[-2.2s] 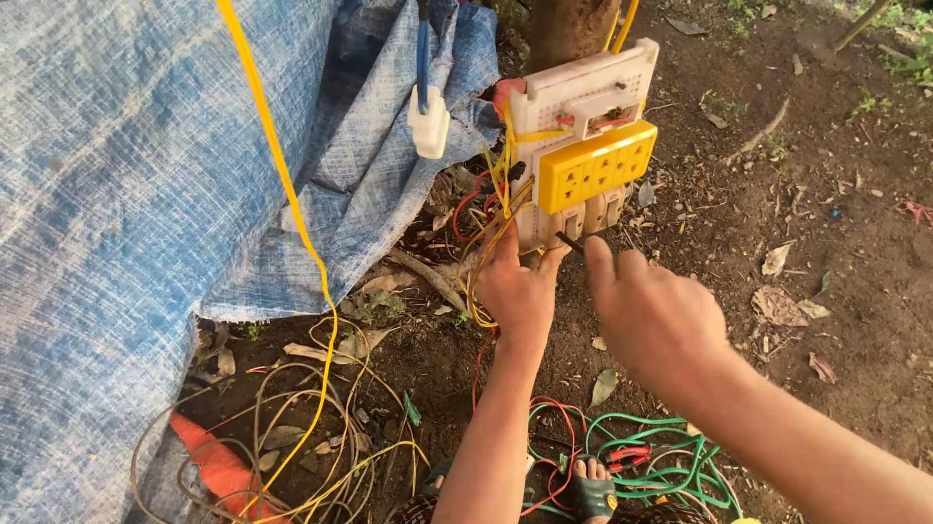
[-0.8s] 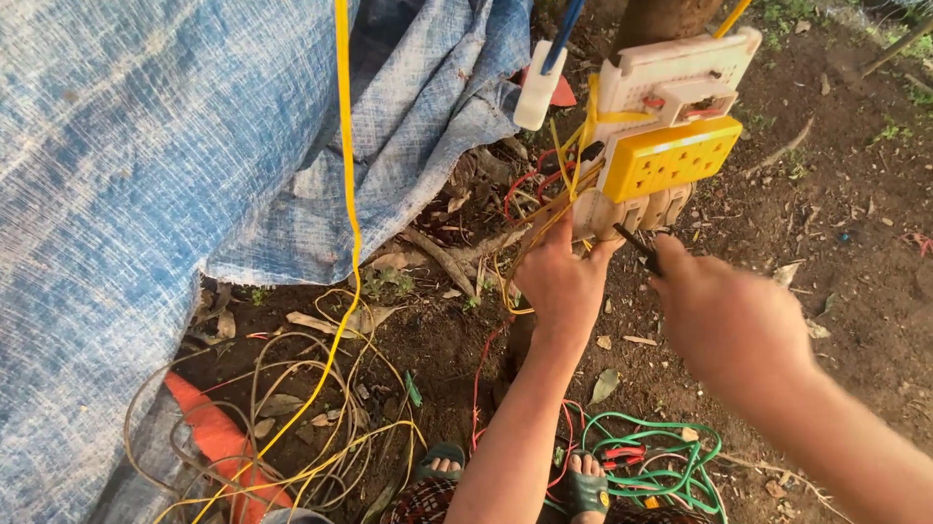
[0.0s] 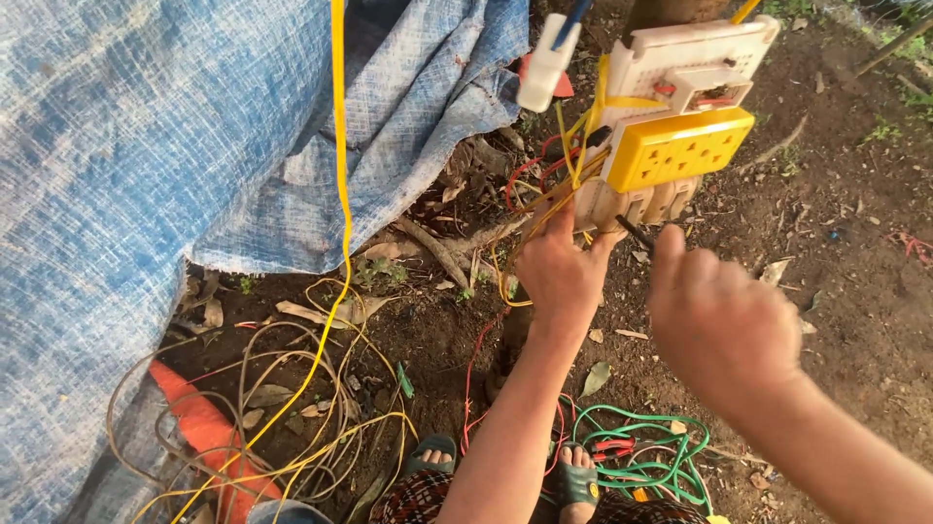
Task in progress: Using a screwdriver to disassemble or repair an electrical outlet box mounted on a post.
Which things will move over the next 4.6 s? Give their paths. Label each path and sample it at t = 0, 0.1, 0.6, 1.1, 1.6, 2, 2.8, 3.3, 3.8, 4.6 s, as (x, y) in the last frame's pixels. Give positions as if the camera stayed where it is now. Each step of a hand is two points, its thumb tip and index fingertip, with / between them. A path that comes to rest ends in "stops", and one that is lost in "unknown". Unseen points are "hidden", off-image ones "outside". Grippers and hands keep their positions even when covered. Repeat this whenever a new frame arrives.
black-handled screwdriver: (652, 245) (642, 243) (657, 255) (670, 254) (655, 253) (663, 254) (653, 243) (669, 251) (674, 260) (667, 252)
right hand: (666, 289)/(672, 231) (673, 259)/(663, 232) (662, 274)/(660, 239) (678, 278)/(665, 239) (658, 296)/(667, 235) (670, 270)/(670, 260) (669, 283)/(677, 228) (676, 259)/(661, 268) (657, 269)/(670, 217) (674, 262)/(674, 241)

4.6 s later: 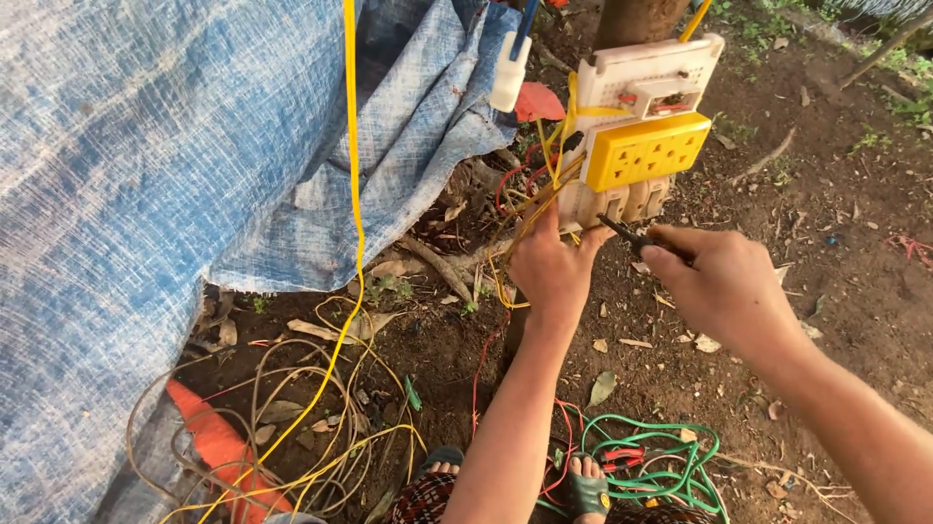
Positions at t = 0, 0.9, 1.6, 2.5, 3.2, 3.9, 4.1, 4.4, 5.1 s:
black-handled screwdriver: (644, 246) (646, 246) (634, 246) (626, 239) (649, 252) (651, 252) (656, 247) (645, 243) (652, 232)
right hand: (650, 253)/(651, 236) (644, 262)/(670, 285) (638, 261)/(651, 242) (658, 263)/(639, 226) (651, 268)/(658, 225) (654, 269)/(655, 226) (663, 255)/(663, 233) (644, 266)/(678, 259) (662, 232)/(656, 236)

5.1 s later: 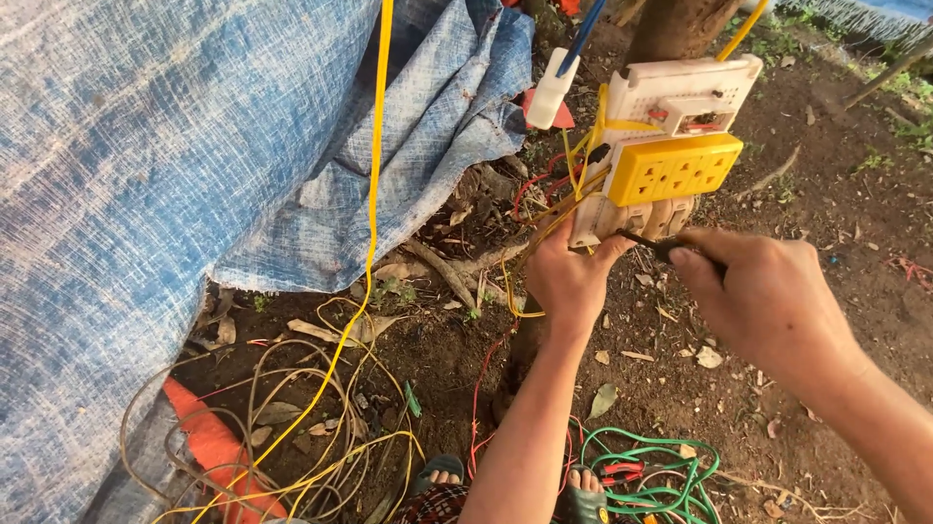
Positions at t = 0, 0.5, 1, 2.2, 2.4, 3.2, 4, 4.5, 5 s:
black-handled screwdriver: (672, 252) (650, 259) (662, 265) (682, 286) (667, 293) (639, 279) (678, 300) (652, 296) (668, 289)
left hand: (629, 235)/(597, 224) (629, 236)/(594, 222) (633, 232)/(596, 222) (635, 245)/(634, 259) (611, 246)/(625, 260) (627, 270)/(631, 272) (643, 266)/(663, 277) (632, 266)/(642, 271) (650, 264)/(665, 260)
right hand: (683, 253)/(675, 257) (682, 300)/(669, 244) (669, 286)/(671, 250) (655, 303)/(685, 273) (643, 305)/(672, 274) (698, 338)/(640, 303) (667, 328)/(704, 299) (700, 334)/(649, 318) (697, 327)/(688, 294)

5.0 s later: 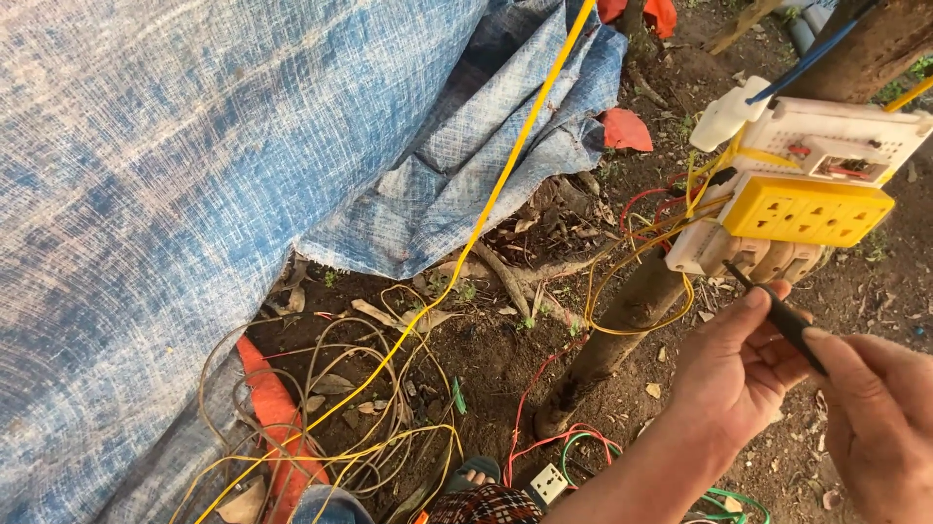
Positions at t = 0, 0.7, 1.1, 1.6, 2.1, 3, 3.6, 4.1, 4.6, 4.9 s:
black-handled screwdriver: (787, 320) (780, 317) (836, 346) (836, 374) (818, 347) (823, 341) (818, 343) (813, 343) (813, 343) (798, 339)
left hand: (766, 293)/(782, 291) (760, 290)/(774, 293) (673, 270)/(656, 240) (715, 288)/(686, 253) (722, 300)/(682, 253) (745, 314)/(743, 303) (758, 313)/(737, 288) (741, 308)/(744, 289) (743, 303)/(746, 290) (740, 299)/(746, 290)
right hand: (820, 362)/(816, 327) (797, 354)/(824, 321) (851, 380)/(900, 355) (851, 408)/(891, 395) (831, 374)/(867, 369) (836, 365)/(876, 355) (836, 372)/(876, 362) (831, 371)/(864, 365) (831, 370)/(871, 365) (827, 374)/(811, 379)

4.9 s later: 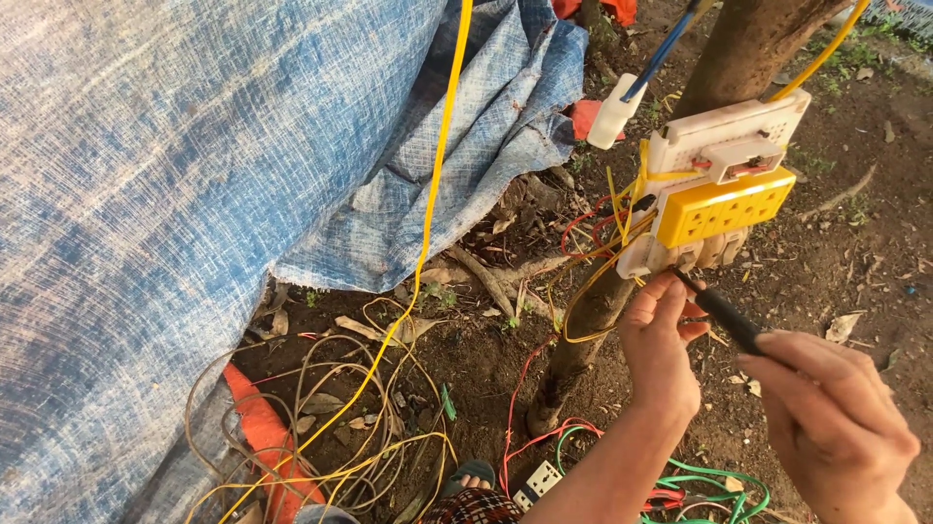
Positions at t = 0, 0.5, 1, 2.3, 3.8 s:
black-handled screwdriver: (732, 322) (747, 336) (742, 337) (621, 339) (669, 353)
left hand: (680, 287)/(685, 276) (707, 288)/(695, 274) (699, 287)/(697, 281) (597, 288)/(604, 274) (657, 305)/(658, 294)
right hand: (757, 355)/(740, 362) (754, 374)/(782, 339) (734, 385)/(781, 329) (672, 261)/(678, 267) outside

